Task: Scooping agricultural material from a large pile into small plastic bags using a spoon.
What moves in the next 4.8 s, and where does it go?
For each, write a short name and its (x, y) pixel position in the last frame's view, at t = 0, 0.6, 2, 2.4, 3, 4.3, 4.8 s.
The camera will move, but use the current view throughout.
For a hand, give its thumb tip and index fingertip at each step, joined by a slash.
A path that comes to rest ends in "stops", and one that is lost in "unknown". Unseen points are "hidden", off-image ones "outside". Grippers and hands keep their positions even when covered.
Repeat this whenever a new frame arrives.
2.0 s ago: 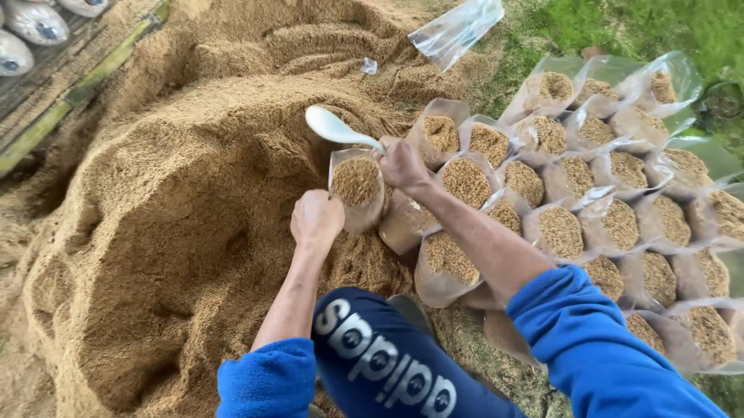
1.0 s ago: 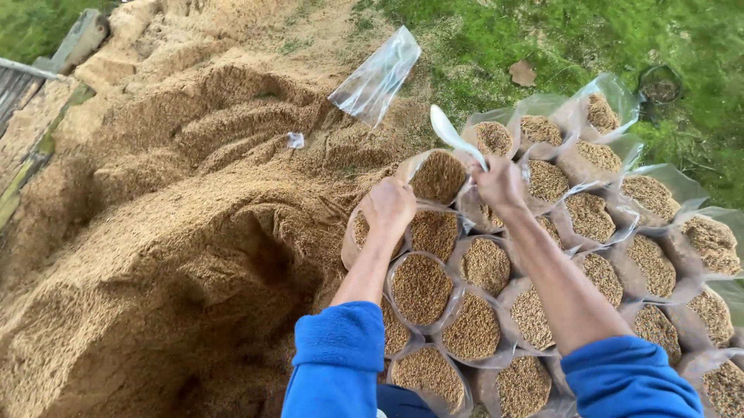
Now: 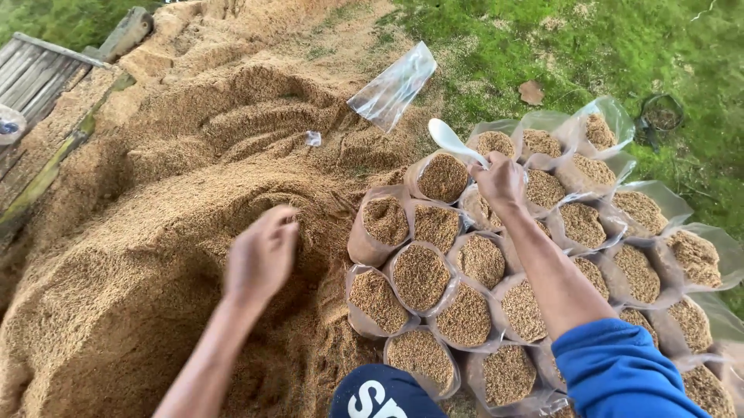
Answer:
white plastic spoon: (451, 139) hidden hidden hidden (143, 399) outside (127, 414)
clear plastic bag: (441, 179) (363, 184) stops
left hand: (291, 229)/(299, 214) outside outside outside outside outside outside
right hand: (471, 168)/(474, 170) (308, 246)/(311, 237) unknown

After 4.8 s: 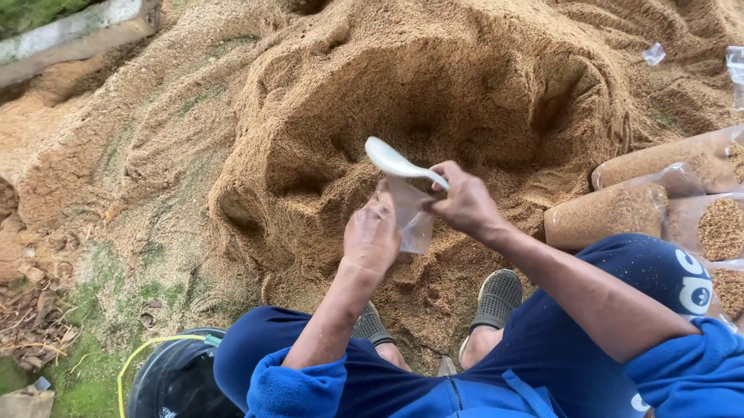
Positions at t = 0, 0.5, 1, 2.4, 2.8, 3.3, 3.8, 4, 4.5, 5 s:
white plastic spoon: (398, 163) (425, 152) (462, 142) (407, 175) (385, 165) (362, 172) (353, 182) (404, 148) (431, 183) (403, 187)
clear plastic bag: (409, 216) (394, 208) (387, 213) (392, 216) (375, 207) (380, 210) (361, 224) (360, 215) (392, 225) (395, 216)
left hand: (377, 217)/(381, 190) (361, 233)/(361, 208) (372, 240)/(360, 203) (395, 229)/(363, 199) (385, 235)/(357, 210) (352, 223)/(357, 220) (332, 227)/(330, 232) (351, 234)/(344, 235) (374, 247)/(373, 250) (364, 237)/(377, 235)
right hand: (419, 201)/(427, 177) (453, 159)/(456, 176) (477, 165)/(476, 162) (446, 179)/(435, 179) (427, 174)/(425, 171) (397, 200)/(394, 186) (385, 189)/(382, 182) (431, 164)/(428, 170) (444, 200)/(442, 198) (430, 202)/(427, 201)

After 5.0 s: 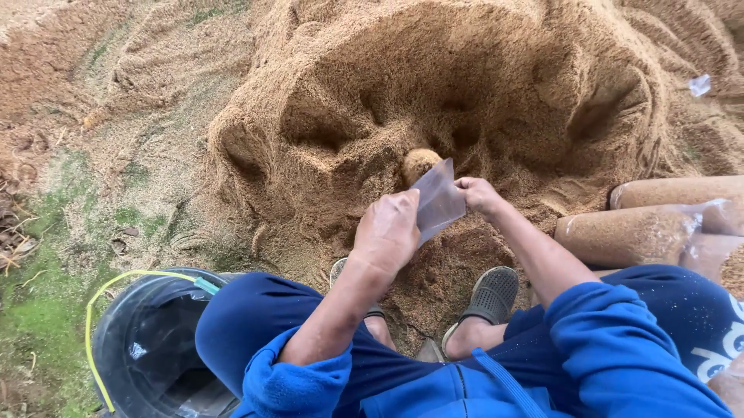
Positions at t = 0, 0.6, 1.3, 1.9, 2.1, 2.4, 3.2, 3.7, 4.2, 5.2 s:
white plastic spoon: (425, 168) (484, 144) (459, 184) (489, 132) (509, 170) (501, 169) (435, 177) (476, 152) (436, 195) (446, 184)
clear plastic bag: (437, 202) (434, 206) (449, 205) (444, 211) (438, 212) (439, 216) (444, 211) (436, 217) (429, 215) (428, 210)
left hand: (399, 218)/(411, 218) (404, 227)/(406, 212) (409, 221)/(418, 209) (402, 227)/(412, 221) (392, 221)/(405, 214) (391, 218)/(401, 212) (399, 213)/(413, 194) (401, 213)/(412, 196) (400, 204)/(412, 199) (379, 220)/(392, 224)
right hand: (451, 190)/(446, 188) (529, 165)/(516, 164) (495, 200)/(498, 212) (522, 168)/(520, 157) (528, 191)/(524, 186) (516, 192)/(510, 186) (458, 197)/(453, 189) (516, 176)/(506, 163) (492, 212)/(475, 206) (454, 209)/(447, 204)

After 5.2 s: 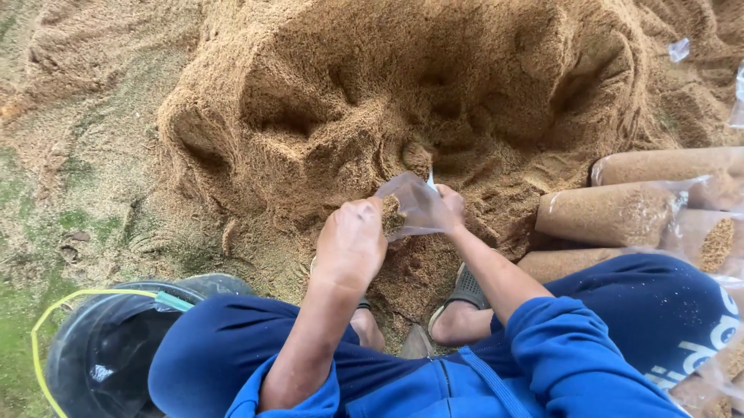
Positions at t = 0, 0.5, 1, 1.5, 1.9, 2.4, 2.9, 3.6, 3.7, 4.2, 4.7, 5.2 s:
white plastic spoon: (425, 168) (404, 166) (442, 148) (420, 198) (501, 104) (498, 151) (408, 150) (435, 132) (435, 135) (412, 193) (412, 181) (520, 189)
clear plastic bag: (409, 207) (404, 212) (403, 219) (406, 223) (400, 213) (407, 216) (406, 206) (399, 214) (398, 214) (404, 228) (394, 215) (395, 217)
left hand: (356, 221)/(371, 223) (353, 215)/(366, 217) (360, 216)/(367, 203) (368, 215)/(375, 207) (364, 212)/(376, 201) (364, 227)/(366, 234) (364, 218)/(370, 224) (360, 219)/(365, 221) (361, 219)/(363, 219) (388, 233)/(352, 210) (366, 227)/(354, 220) (363, 215)/(361, 221)
right hand: (434, 194)/(427, 189) (418, 192)/(414, 184) (480, 175)/(467, 162) (478, 222)/(460, 212) (531, 151)/(525, 145) (512, 179)/(502, 170) (419, 167)/(412, 160) (474, 155)/(461, 143) (481, 159)/(468, 145) (472, 210)/(449, 199) (472, 187)/(465, 185) (511, 223)/(515, 217)

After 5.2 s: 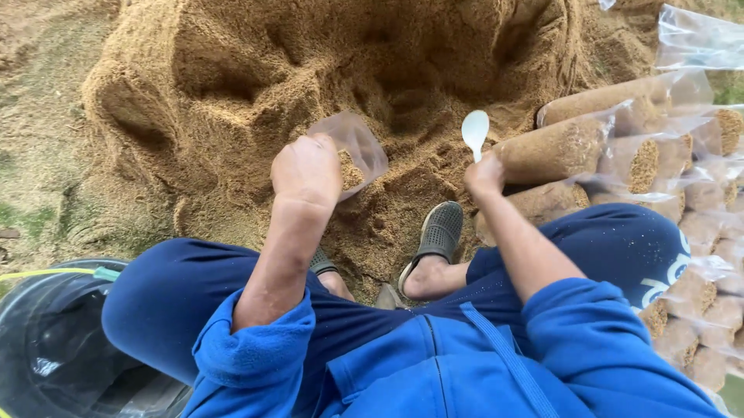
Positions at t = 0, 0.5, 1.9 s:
white plastic spoon: (475, 132) (453, 159) (554, 41)
clear plastic bag: (351, 157) (352, 149) (322, 173)
left hand: (318, 157)/(318, 166) (322, 153)/(321, 167) (301, 187)/(296, 168)
right hand: (470, 167)/(473, 161) (447, 195)/(450, 187) (548, 68)/(544, 79)

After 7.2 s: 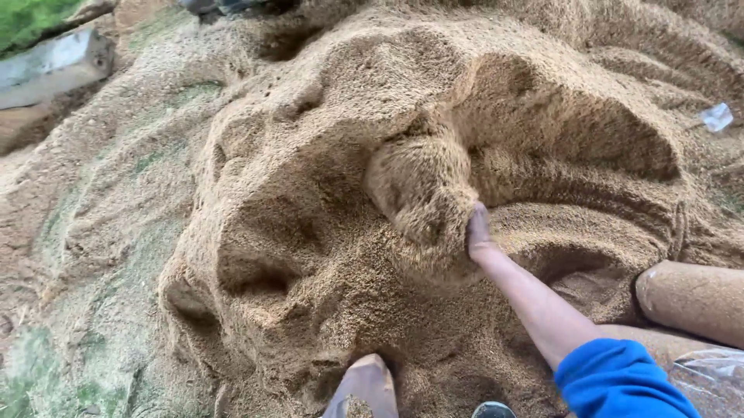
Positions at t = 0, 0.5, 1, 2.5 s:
white plastic spoon: hidden (421, 78) hidden (378, 205)
right hand: (470, 204)/(458, 203) (456, 120)/(439, 100) (404, 172)/(401, 174) (447, 230)/(429, 218)

